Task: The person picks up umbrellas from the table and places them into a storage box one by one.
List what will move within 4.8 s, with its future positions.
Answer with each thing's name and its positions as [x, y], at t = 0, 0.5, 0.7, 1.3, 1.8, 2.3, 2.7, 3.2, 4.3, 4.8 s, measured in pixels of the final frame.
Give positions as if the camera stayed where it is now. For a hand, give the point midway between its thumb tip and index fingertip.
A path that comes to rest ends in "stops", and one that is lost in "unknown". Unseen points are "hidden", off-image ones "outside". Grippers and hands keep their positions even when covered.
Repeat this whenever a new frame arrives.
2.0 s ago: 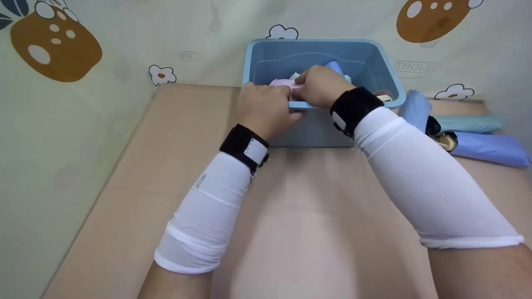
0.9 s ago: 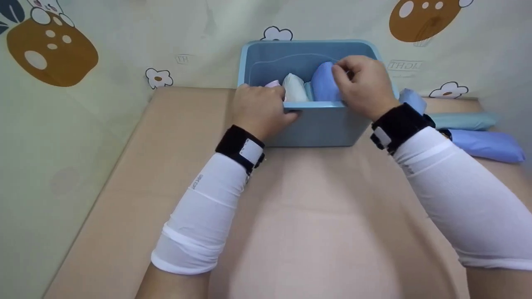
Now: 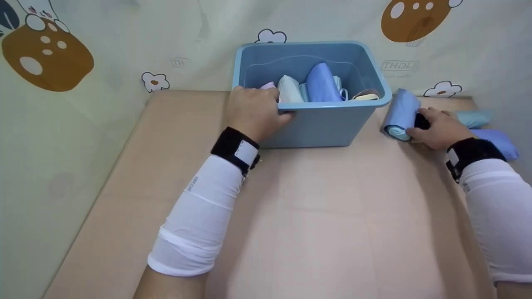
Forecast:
teal folded umbrella with black handle: [467, 119] [467, 119] [467, 119] [467, 119] [467, 119] [467, 119] [467, 119] [467, 119] [483, 122] [472, 123]
right hand: [411, 120] [417, 129] [423, 127] [422, 129] [423, 129] [420, 132] [418, 134] [422, 129] [422, 127] [415, 136]

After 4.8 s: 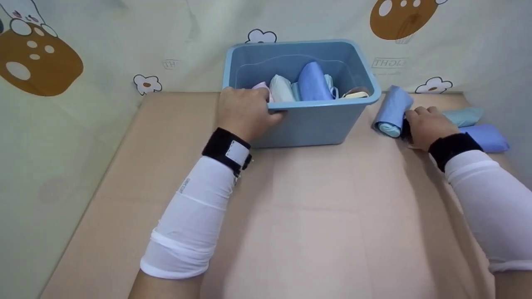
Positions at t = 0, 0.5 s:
teal folded umbrella with black handle: [454, 119] [441, 94]
right hand: [406, 133] [431, 100]

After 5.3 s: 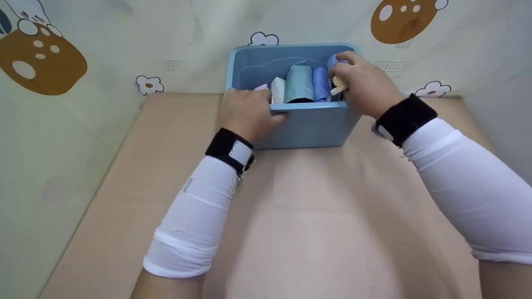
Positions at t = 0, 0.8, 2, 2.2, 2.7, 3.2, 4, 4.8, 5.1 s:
periwinkle folded umbrella with gold handle: [337, 71] [335, 76] [334, 81] stops
light blue folded umbrella with mint handle: hidden hidden hidden [396, 108] [403, 82] [401, 56] [334, 39] [267, 59] [266, 61]
left hand: [271, 114] [272, 115] [272, 115] [271, 114] [271, 114] [273, 113] [273, 113] [267, 100] [266, 100]
right hand: [336, 84] [311, 89] unknown

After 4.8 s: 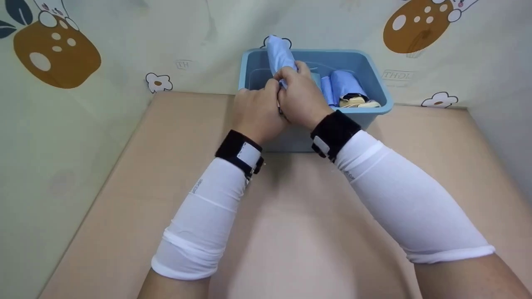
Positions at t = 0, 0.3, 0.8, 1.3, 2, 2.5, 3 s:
light blue folded umbrella with mint handle: [281, 61] [280, 64] [275, 75] [276, 76] [274, 77] [270, 86] [270, 86]
right hand: [275, 87] [274, 88] [274, 95] [273, 98] [270, 100] [294, 94] unknown

